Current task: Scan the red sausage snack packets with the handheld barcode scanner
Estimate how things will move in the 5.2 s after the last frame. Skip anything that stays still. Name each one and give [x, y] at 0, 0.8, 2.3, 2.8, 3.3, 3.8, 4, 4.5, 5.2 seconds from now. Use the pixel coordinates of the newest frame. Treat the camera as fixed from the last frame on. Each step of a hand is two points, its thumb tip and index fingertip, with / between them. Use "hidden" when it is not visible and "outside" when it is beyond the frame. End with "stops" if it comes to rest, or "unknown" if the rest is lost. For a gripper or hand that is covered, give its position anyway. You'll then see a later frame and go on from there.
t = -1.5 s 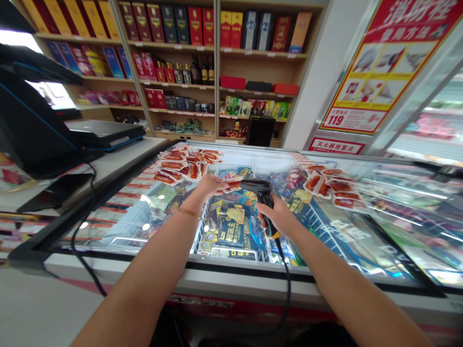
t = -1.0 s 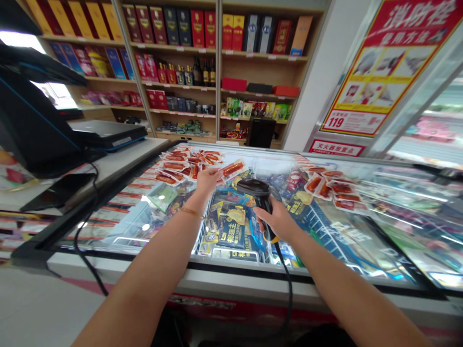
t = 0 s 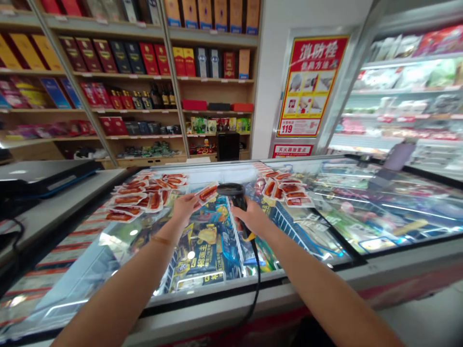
black handheld barcode scanner: [236, 198] [315, 181] [232, 204] [224, 209] [211, 216] [213, 215] [226, 203] [311, 176] [305, 177]
red sausage snack packet: [208, 193] [270, 171] hidden hidden hidden hidden hidden hidden hidden
red sausage snack packet: hidden hidden [184, 214] [194, 205] [193, 198] [195, 198] [199, 198] hidden hidden
left hand: [201, 195]/[201, 195] [274, 173]/[275, 173] [179, 208]/[169, 207] [183, 206]/[185, 206] [182, 201]/[185, 200] [184, 202]/[187, 201] [190, 200]/[192, 199] unknown
right hand: [231, 209]/[235, 207] [306, 184]/[311, 185] [225, 211]/[229, 209] [218, 219]/[223, 215] [208, 232]/[212, 226] [209, 230]/[212, 225] [221, 214]/[225, 211] [301, 182]/[306, 182] [295, 182]/[299, 183]

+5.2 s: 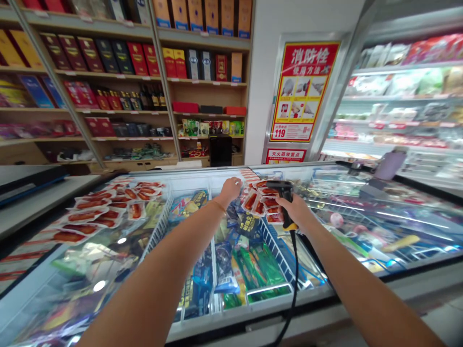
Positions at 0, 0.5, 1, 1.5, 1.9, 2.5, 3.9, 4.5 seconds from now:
black handheld barcode scanner: [284, 194] [206, 211] [201, 225] [193, 232] [185, 234] [163, 247] [304, 200] [229, 207]
red sausage snack packet: [136, 210] [144, 217] [152, 224] [164, 224] [162, 219] [160, 213] [256, 179] hidden
left hand: [240, 183]/[240, 182] [154, 216]/[147, 211] [148, 220]/[140, 214] [147, 228]/[144, 224] [146, 223]/[146, 224] [141, 218]/[143, 219] [259, 181]/[260, 179] [167, 200]/[167, 193]
right hand: [273, 199]/[278, 199] [195, 218]/[203, 216] [191, 231]/[197, 230] [183, 240]/[191, 237] [175, 247]/[185, 242] [154, 270]/[163, 261] [294, 203]/[300, 205] [219, 211]/[224, 211]

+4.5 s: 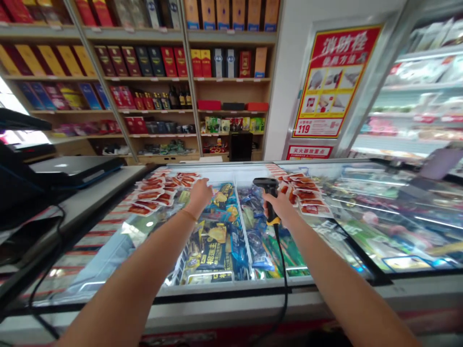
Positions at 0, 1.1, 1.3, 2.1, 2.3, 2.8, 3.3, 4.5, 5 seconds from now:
black handheld barcode scanner: [269, 192] [250, 205] [247, 208] [242, 211] [235, 213] [229, 217] [261, 200] [288, 194] [242, 207]
red sausage snack packet: hidden [209, 209] [211, 208] [216, 204] [214, 199] [215, 196] [227, 196] hidden hidden
red sausage snack packet: hidden [165, 196] [165, 196] [165, 196] [165, 196] [165, 196] [165, 196] [165, 196] [180, 198]
left hand: [209, 186]/[208, 180] [204, 199]/[198, 194] unknown
right hand: [261, 194]/[264, 195] [243, 211]/[246, 209] [240, 215]/[244, 214] [235, 221]/[241, 218] [231, 226]/[235, 222] [228, 233]/[231, 228] [256, 207]/[259, 207] [279, 198]/[284, 200] [234, 213]/[239, 212]

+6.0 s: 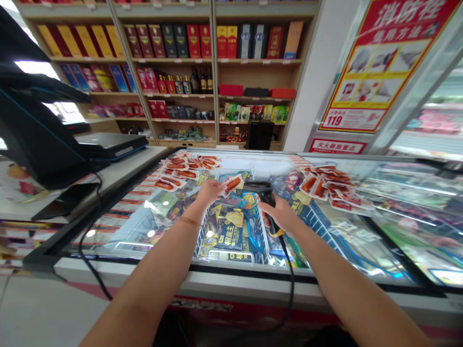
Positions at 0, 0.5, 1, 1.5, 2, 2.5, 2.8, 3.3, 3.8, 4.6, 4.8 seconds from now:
black handheld barcode scanner: [263, 194] [251, 199] [253, 198] [333, 191] [411, 201] [324, 183] [274, 181] [272, 192] [273, 192] [265, 195] [265, 195]
red sausage snack packet: [231, 184] [230, 178] [232, 179] [268, 175] hidden hidden hidden hidden hidden hidden hidden
red sausage snack packet: [164, 184] [164, 184] [164, 184] [164, 184] [164, 184] [164, 184] [164, 184] [199, 185] [235, 185] [227, 187] [226, 185]
left hand: [226, 186]/[223, 189] [223, 180]/[222, 182] [223, 181]/[223, 182] [260, 177]/[261, 178] unknown
right hand: [257, 203]/[261, 202] [248, 216]/[253, 213] [250, 214]/[254, 211] [322, 199]/[327, 200] [394, 204]/[400, 206] [313, 188]/[319, 191] [265, 186]/[270, 187] [263, 196]/[268, 196] [264, 197]/[267, 196] [257, 201]/[261, 200] [257, 202]/[260, 201]

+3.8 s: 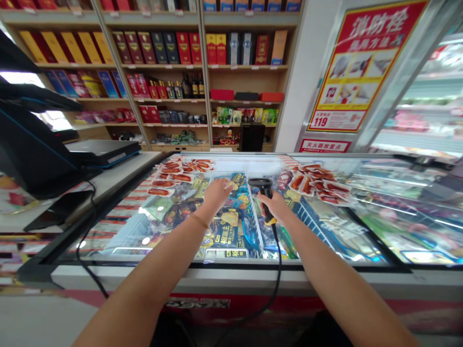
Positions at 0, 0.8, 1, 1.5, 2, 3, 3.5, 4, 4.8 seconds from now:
black handheld barcode scanner: [264, 191] [257, 193] [257, 194] [256, 194] [251, 192] [245, 196] [245, 196] [284, 183] [361, 189]
red sausage snack packet: [229, 186] [221, 188] [221, 186] [219, 185] [219, 183] [220, 177] [221, 177] [250, 182] [302, 177]
left hand: [230, 186]/[227, 185] [214, 188]/[215, 187] [215, 186]/[217, 185] [219, 196]/[218, 188] [217, 194]/[219, 181] [214, 189]/[214, 173] [215, 189]/[214, 173] [243, 192]/[246, 178] [300, 178]/[299, 171]
right hand: [256, 195]/[259, 195] [250, 199]/[253, 199] [250, 200]/[253, 199] [248, 201]/[253, 200] [246, 203]/[251, 201] [242, 209]/[246, 207] [242, 211]/[246, 209] [279, 192]/[281, 192] [347, 190]/[353, 194]

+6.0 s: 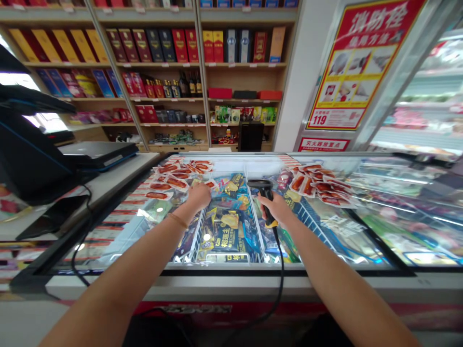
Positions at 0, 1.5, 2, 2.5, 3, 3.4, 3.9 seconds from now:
black handheld barcode scanner: [264, 193] [255, 196] [244, 200] [241, 202] [248, 195] [334, 190] [377, 194]
red sausage snack packet: [211, 185] [227, 192] [224, 182] [224, 182] [226, 182] [282, 176] [317, 168]
left hand: [209, 191]/[211, 196] [222, 192]/[217, 192] [213, 183]/[213, 184] [213, 182]/[214, 183] [218, 184]/[218, 185] [273, 175]/[273, 175] [311, 174]/[309, 169]
right hand: [256, 197]/[259, 197] [249, 205]/[252, 204] [242, 215]/[245, 212] [241, 219]/[242, 214] [248, 208]/[250, 206] [325, 195]/[329, 196] [364, 196]/[370, 201]

